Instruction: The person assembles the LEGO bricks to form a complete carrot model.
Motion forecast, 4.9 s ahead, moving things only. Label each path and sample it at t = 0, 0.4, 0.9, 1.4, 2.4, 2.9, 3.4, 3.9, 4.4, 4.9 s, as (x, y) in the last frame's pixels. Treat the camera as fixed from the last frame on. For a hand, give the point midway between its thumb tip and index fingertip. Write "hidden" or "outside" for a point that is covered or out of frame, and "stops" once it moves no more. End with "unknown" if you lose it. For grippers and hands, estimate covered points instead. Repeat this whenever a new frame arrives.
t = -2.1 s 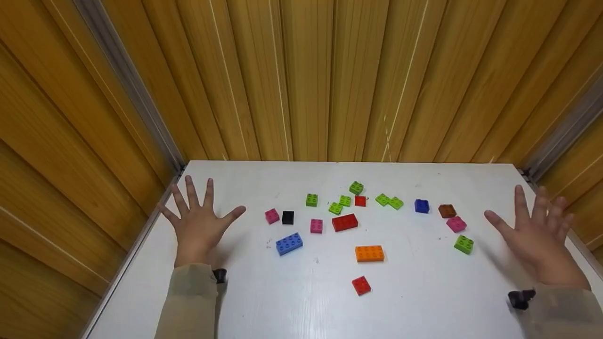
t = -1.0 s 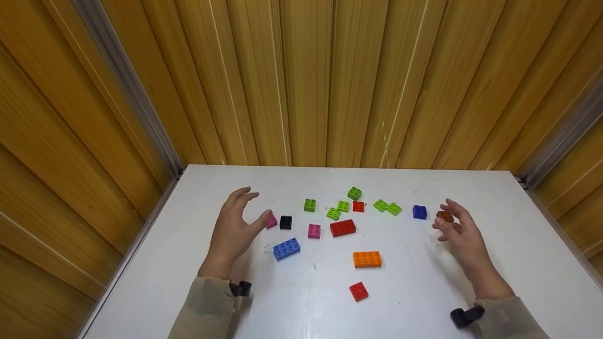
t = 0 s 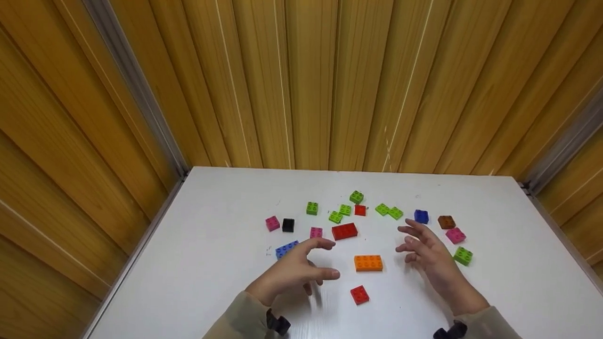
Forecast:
small red square brick: (360, 295) (360, 295) (360, 295) (360, 294) (355, 284) (356, 284) (358, 279) hidden hidden hidden
long orange brick: (368, 263) (368, 263) (368, 263) (367, 262) (365, 263) (362, 274) (361, 269) stops
left hand: (343, 261) (358, 272) (362, 300) (363, 300) (357, 287) (358, 279) stops
right hand: (409, 229) (395, 237) (383, 257) (382, 266) (381, 267) (377, 277) (374, 273) (369, 273) stops

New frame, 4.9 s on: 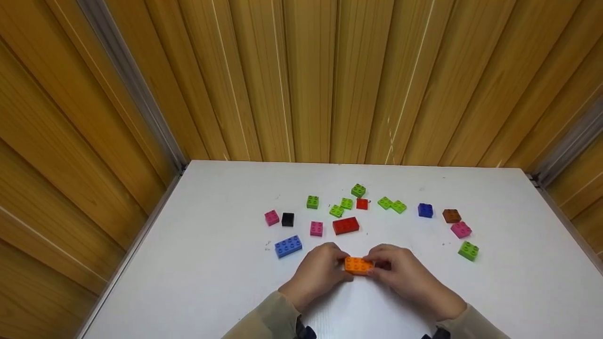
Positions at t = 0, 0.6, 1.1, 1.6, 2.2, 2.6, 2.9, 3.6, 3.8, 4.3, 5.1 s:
long light blue brick: (288, 246) (288, 246) (290, 243) (299, 235) (326, 233) (335, 246) (340, 250) stops
left hand: (358, 274) (310, 239) (299, 250) (310, 241) (338, 239) (348, 252) (354, 257) stops
right hand: (368, 272) (371, 265) (371, 265) (371, 266) (367, 264) (364, 263) (364, 263) (364, 263) (364, 263) (365, 264) (366, 242)

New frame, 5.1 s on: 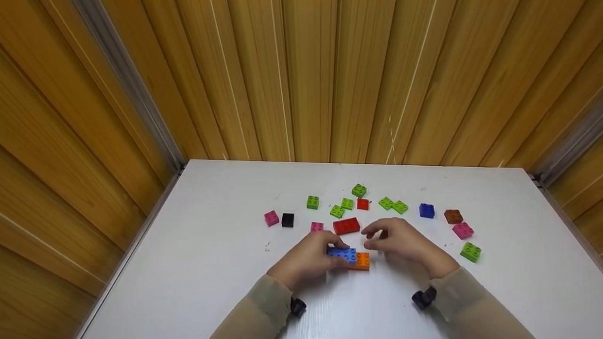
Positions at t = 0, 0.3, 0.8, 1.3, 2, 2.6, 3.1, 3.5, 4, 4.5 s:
long red brick: (347, 226) (347, 226) (347, 226) (365, 231) (372, 244) (370, 254) stops
right hand: (367, 243) (359, 224) (353, 228) (372, 231) (379, 245) (374, 256) (372, 259) stops

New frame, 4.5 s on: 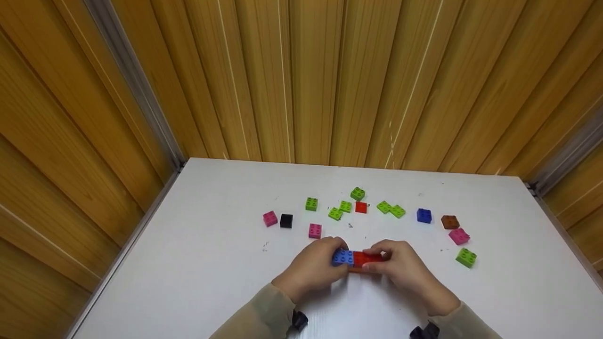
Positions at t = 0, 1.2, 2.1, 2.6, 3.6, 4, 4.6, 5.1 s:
pink square brick: (315, 231) (316, 232) (327, 234) (334, 246) stops
left hand: (354, 263) (320, 233) (335, 237) (342, 250) stops
right hand: (368, 263) (367, 264) (368, 260) (369, 261) (369, 260) (369, 260) (380, 250) (466, 230)

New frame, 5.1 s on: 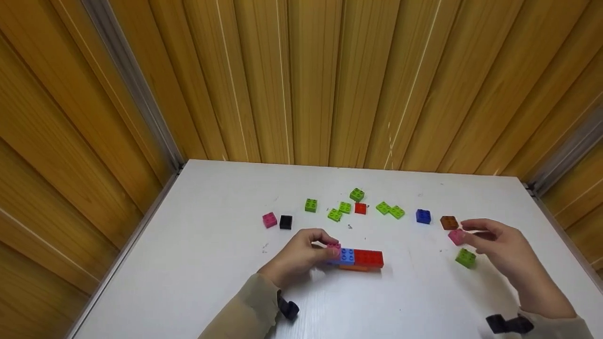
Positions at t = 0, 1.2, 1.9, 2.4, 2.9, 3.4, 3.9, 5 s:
lime green square brick: (465, 258) (464, 254) (436, 227) (416, 221) (401, 231) (389, 241) (378, 246) (375, 246)
right hand: (465, 230) (470, 256) (442, 230) (420, 225) (404, 236) (392, 245) (384, 251) (377, 250)

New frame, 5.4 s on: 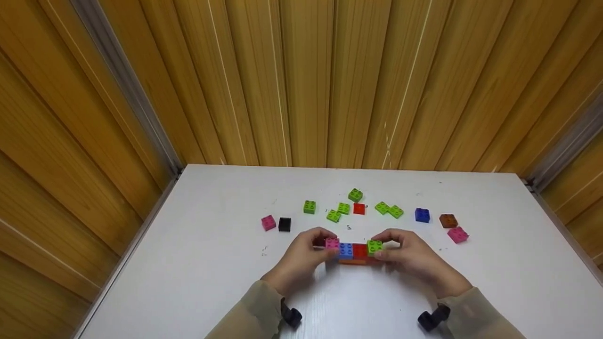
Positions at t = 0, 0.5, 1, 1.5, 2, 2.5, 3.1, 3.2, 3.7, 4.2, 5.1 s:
pink square brick: (269, 222) (269, 222) (269, 222) (269, 222) (268, 221) (268, 213) (282, 212) (286, 213) (303, 219) (319, 227) (346, 242)
left hand: (344, 248) (338, 240) (303, 221) (275, 219) (272, 223) (273, 216) (288, 215) (291, 215) (310, 221) (327, 229) (351, 245)

